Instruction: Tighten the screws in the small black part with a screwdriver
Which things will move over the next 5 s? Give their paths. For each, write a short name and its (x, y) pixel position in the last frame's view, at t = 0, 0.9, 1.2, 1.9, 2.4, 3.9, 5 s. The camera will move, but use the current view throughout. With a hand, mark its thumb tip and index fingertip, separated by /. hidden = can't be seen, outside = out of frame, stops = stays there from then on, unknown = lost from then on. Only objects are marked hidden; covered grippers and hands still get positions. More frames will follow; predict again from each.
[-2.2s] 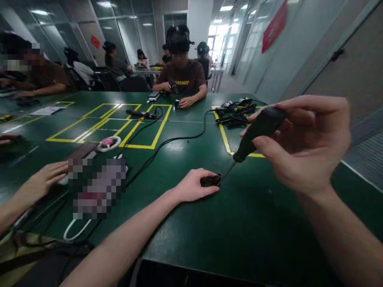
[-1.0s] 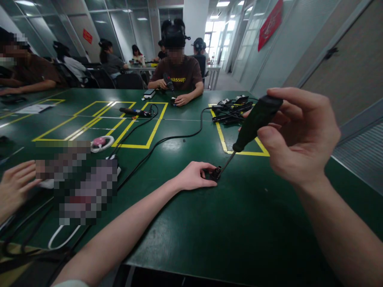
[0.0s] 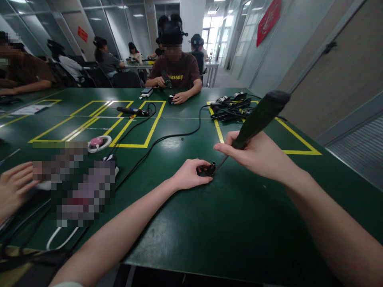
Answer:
green and black screwdriver: (253, 124) (250, 124) (253, 125) (246, 124) (249, 123) (243, 124) (243, 123)
right hand: (208, 145)/(234, 158) (208, 141)/(231, 156) (212, 145)/(243, 156) (213, 147)/(234, 157) (214, 146)/(242, 157) (213, 149)/(236, 158) (213, 149)/(235, 160)

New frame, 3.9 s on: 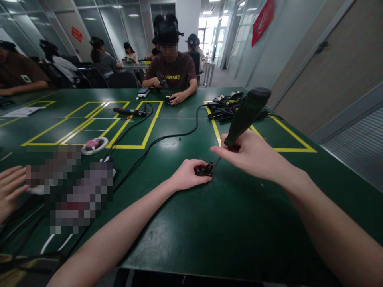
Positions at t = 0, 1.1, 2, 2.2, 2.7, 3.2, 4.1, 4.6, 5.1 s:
green and black screwdriver: (240, 123) (239, 122) (234, 121) (229, 122) (230, 123) (243, 126) (237, 122) (241, 122) (244, 125)
right hand: (211, 148)/(233, 157) (211, 148)/(233, 159) (214, 152)/(222, 154) (214, 154)/(217, 156) (216, 156)/(209, 144) (215, 137)/(231, 148) (220, 143)/(220, 117) (225, 130)/(223, 123) (224, 129)/(231, 122)

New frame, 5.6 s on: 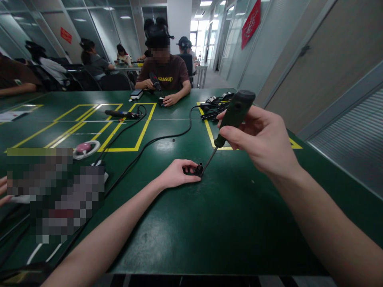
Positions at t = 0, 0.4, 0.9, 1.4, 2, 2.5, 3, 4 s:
green and black screwdriver: (229, 124) (225, 121) (227, 124) (228, 123) (222, 121) stops
right hand: (210, 129)/(219, 121) (221, 126)/(232, 84) (227, 122)/(241, 84) (223, 125)/(237, 83) (208, 138)/(225, 84) (202, 140)/(205, 133) (204, 151)/(206, 148) (205, 152)/(200, 144)

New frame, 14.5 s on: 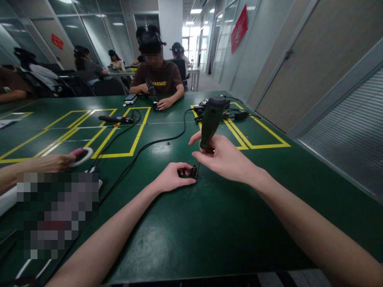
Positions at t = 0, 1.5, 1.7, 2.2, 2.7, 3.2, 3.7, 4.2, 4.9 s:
right hand: (195, 155)/(190, 147) (187, 154)/(200, 156) (188, 153)/(213, 162) (194, 153)/(211, 164) (194, 154)/(209, 162) (195, 156)/(205, 163) (196, 160)/(204, 165) (189, 152)/(207, 165) (194, 153)/(206, 165)

